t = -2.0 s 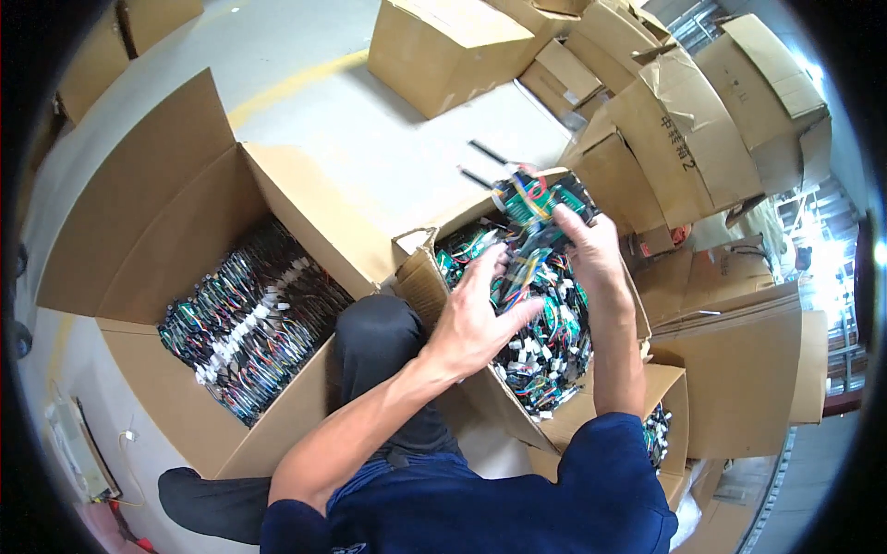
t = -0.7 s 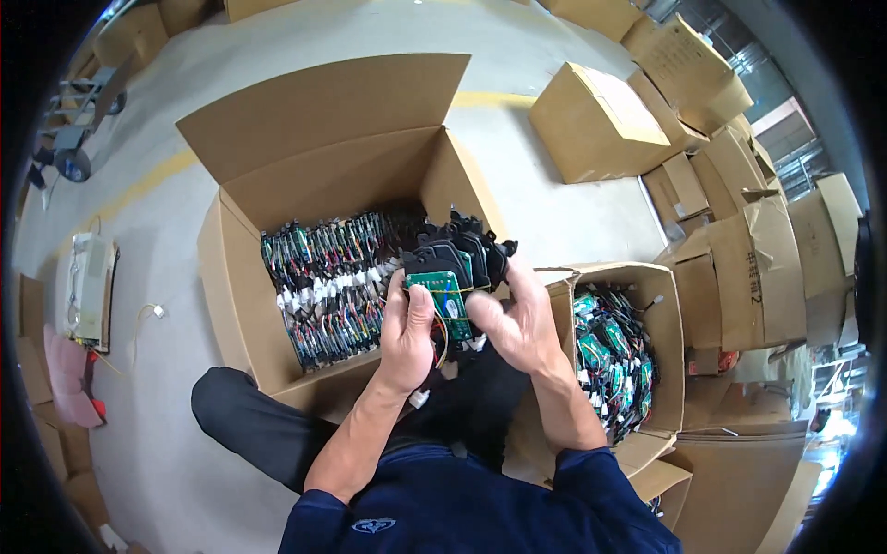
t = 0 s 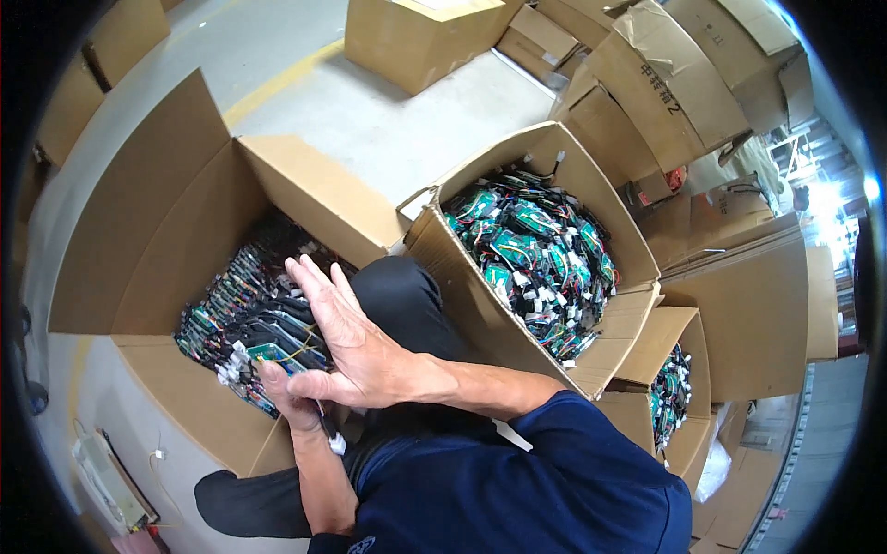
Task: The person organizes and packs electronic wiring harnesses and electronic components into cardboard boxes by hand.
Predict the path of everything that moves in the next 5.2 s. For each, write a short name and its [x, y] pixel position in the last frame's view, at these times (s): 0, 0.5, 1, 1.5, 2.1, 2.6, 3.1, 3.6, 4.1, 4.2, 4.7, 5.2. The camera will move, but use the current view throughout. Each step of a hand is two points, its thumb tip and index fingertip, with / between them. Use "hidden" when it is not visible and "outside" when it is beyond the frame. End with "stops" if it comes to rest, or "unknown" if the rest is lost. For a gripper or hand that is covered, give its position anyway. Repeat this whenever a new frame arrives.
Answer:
bunch of wired green circuit boards: [281, 346] [262, 353] [291, 345] [278, 366] [261, 353] [257, 371] [271, 359] [297, 385] [295, 378] [296, 375] [270, 349] [209, 305]
left hand: [254, 366]/[271, 321] [216, 354]/[260, 305] [239, 339]/[284, 298] [230, 367]/[272, 323] [211, 377]/[239, 317] [216, 389]/[250, 332] [223, 387]/[252, 356] [263, 407]/[267, 402] [312, 409]/[271, 404] [311, 406]/[270, 401] [282, 384]/[256, 377] [215, 317]/[213, 325]
right hand: [291, 382]/[299, 264] [523, 224]/[532, 210] [479, 211]/[494, 221] [476, 216]/[501, 205] [330, 364]/[306, 295] [307, 375]/[292, 327] [323, 379]/[313, 324] [339, 406]/[323, 356] [337, 387]/[329, 362] [337, 391]/[330, 370] [313, 358]/[300, 322] [212, 294]/[212, 284]

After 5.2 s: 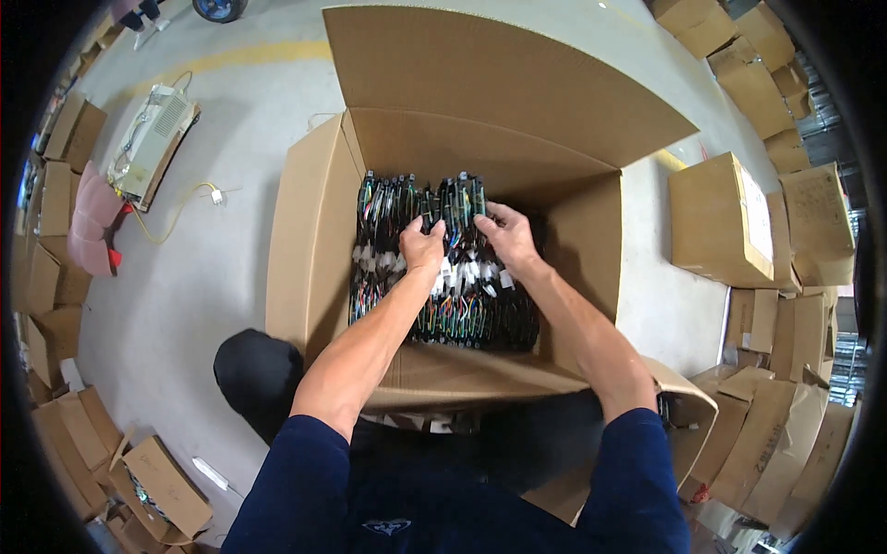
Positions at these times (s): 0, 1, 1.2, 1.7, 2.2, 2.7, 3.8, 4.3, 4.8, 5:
bunch of wired green circuit boards: hidden hidden hidden hidden [620, 514] [631, 483] [618, 487] [668, 508] [624, 427] [595, 419]
left hand: [442, 222]/[428, 220] [454, 220]/[451, 193] [455, 225]/[466, 206] [444, 223]/[458, 197] [435, 217]/[436, 195] [406, 241]/[408, 216] [429, 271]/[437, 247] [551, 337]/[573, 314] [612, 390]/[640, 399] [590, 378]/[631, 383]
right hand: [476, 218]/[478, 207] [462, 226]/[474, 214] [460, 232]/[466, 209] [505, 272]/[505, 245] [616, 519]/[627, 524] [627, 484]/[650, 487] [594, 488]/[603, 498] [653, 523]/[655, 518] [571, 483]/[624, 460] [622, 472]/[669, 449]

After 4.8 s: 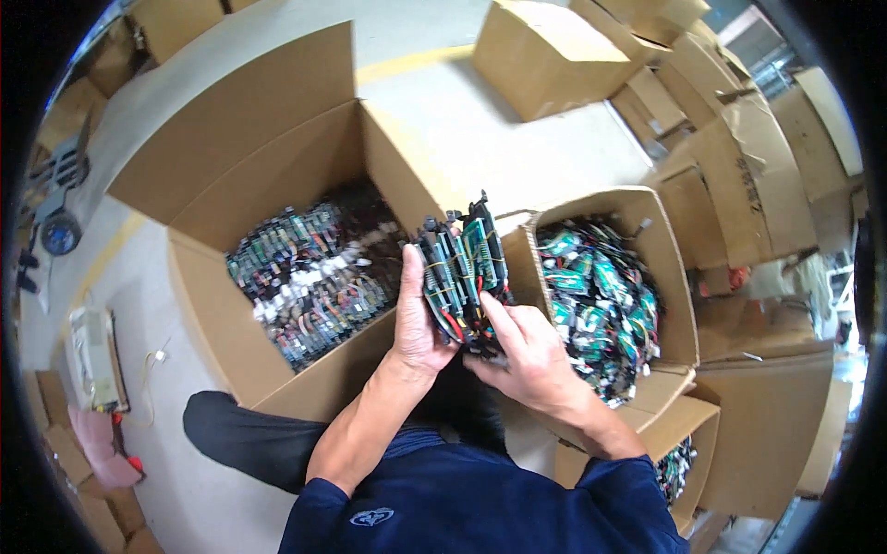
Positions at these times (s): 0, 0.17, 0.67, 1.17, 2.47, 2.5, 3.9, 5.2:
bunch of wired green circuit boards: [462, 266] [409, 280] [389, 309] [365, 310] [438, 335] [439, 333] [411, 322] [317, 341]
left hand: [397, 246]/[465, 232] [350, 253]/[424, 227] [334, 296]/[394, 269] [311, 290]/[372, 261] [414, 293]/[468, 282] [416, 294]/[462, 282] [348, 288]/[430, 274] [257, 331]/[267, 341]
right hand: [482, 354]/[489, 293] [499, 304]/[522, 244] [411, 362]/[442, 271] [605, 283]/[619, 269] [614, 330]/[635, 303] [619, 337]/[638, 313] [656, 291]/[658, 283] [348, 371]/[351, 319]

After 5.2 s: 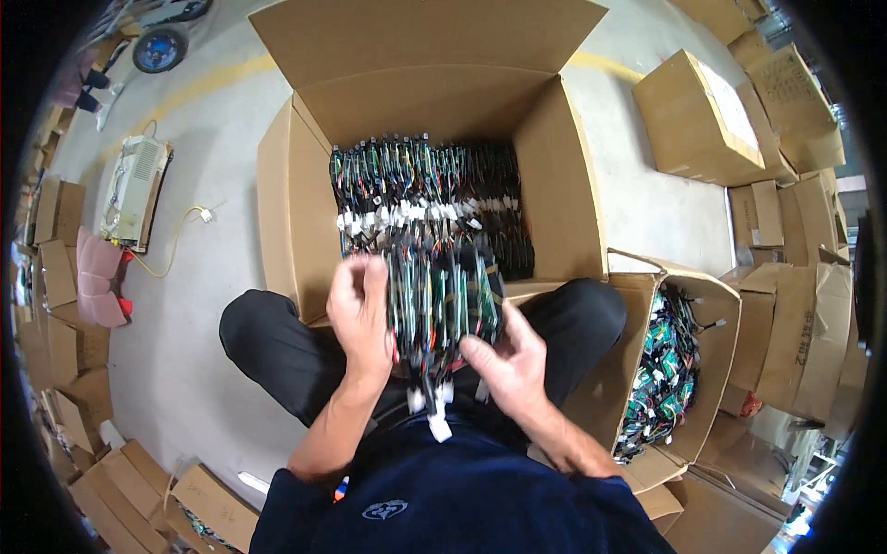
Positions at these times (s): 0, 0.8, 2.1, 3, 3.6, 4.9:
bunch of wired green circuit boards: [441, 298] [461, 159] [466, 157] hidden hidden hidden
left hand: [378, 257]/[377, 270] [440, 162]/[434, 164] [480, 168]/[483, 144] [494, 267]/[490, 262] [490, 262]/[483, 253] [502, 273]/[492, 259]
right hand: [462, 343]/[481, 289] [470, 166]/[476, 153] [483, 161]/[472, 154] [689, 415]/[695, 415] [674, 411]/[683, 407] [682, 423]/[689, 409]

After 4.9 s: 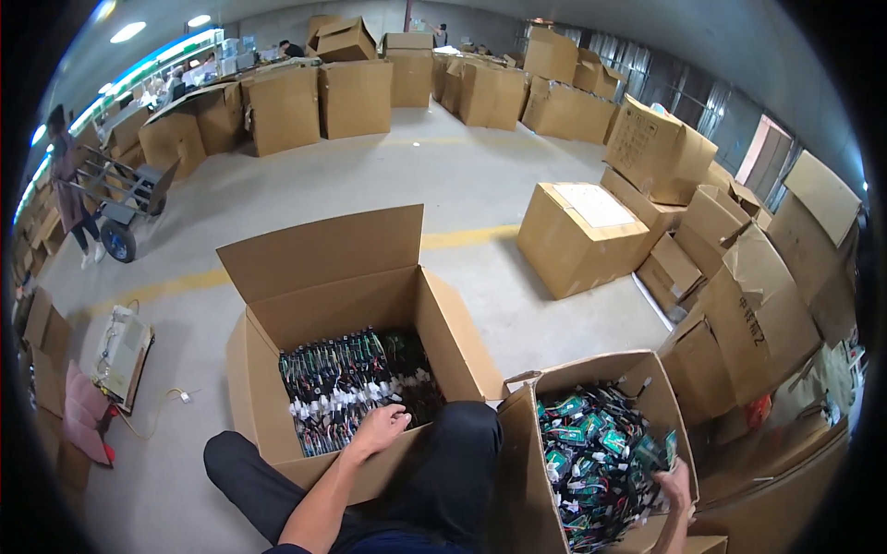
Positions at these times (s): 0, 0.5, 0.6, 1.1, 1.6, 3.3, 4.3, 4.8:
bunch of wired green circuit boards: [654, 454] [678, 397] [658, 384] [379, 409] [346, 387] [344, 428] [393, 431] [349, 426]
left hand: [413, 417]/[407, 411] [456, 407]/[460, 398] [500, 442]/[513, 413] [335, 392]/[393, 370] [303, 390]/[349, 372] [323, 412]/[357, 393] [410, 413]/[416, 390] [306, 415]/[345, 400]
right hand: [657, 475]/[660, 460] [673, 425]/[669, 409] [645, 421]/[642, 390] [407, 465]/[416, 408] [432, 392]/[431, 380] [368, 446]/[383, 413] [611, 421]/[621, 399] [390, 488]/[374, 409]

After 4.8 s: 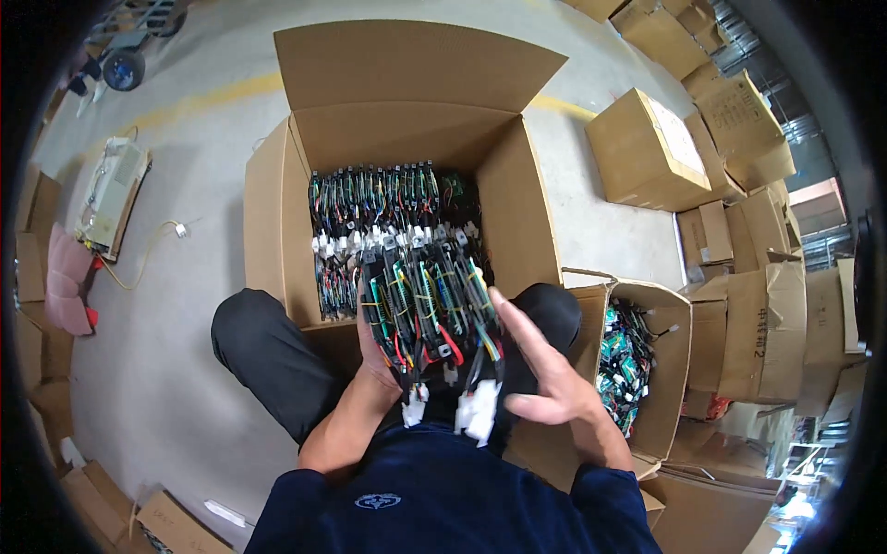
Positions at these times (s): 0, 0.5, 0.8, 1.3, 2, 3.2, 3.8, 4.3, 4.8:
bunch of wired green circuit boards: [427, 298] [435, 320] [428, 314] [464, 188] [496, 190] [468, 192] [472, 192] [466, 189] [448, 180]
left hand: [368, 275]/[428, 262] [380, 297]/[423, 296] [373, 297]/[373, 298] [442, 200]/[438, 189] [479, 199]/[479, 197] [457, 206]/[444, 193] [458, 223]/[456, 201] [450, 206]/[452, 186] [431, 204]/[442, 183]
right hand: [499, 403]/[500, 295] [454, 356]/[475, 309] [449, 351]/[466, 307] [484, 203]/[493, 189] [492, 195]/[512, 172] [473, 202]/[491, 186] [486, 197]/[496, 189] [459, 205]/[477, 185] [445, 184]/[442, 185]

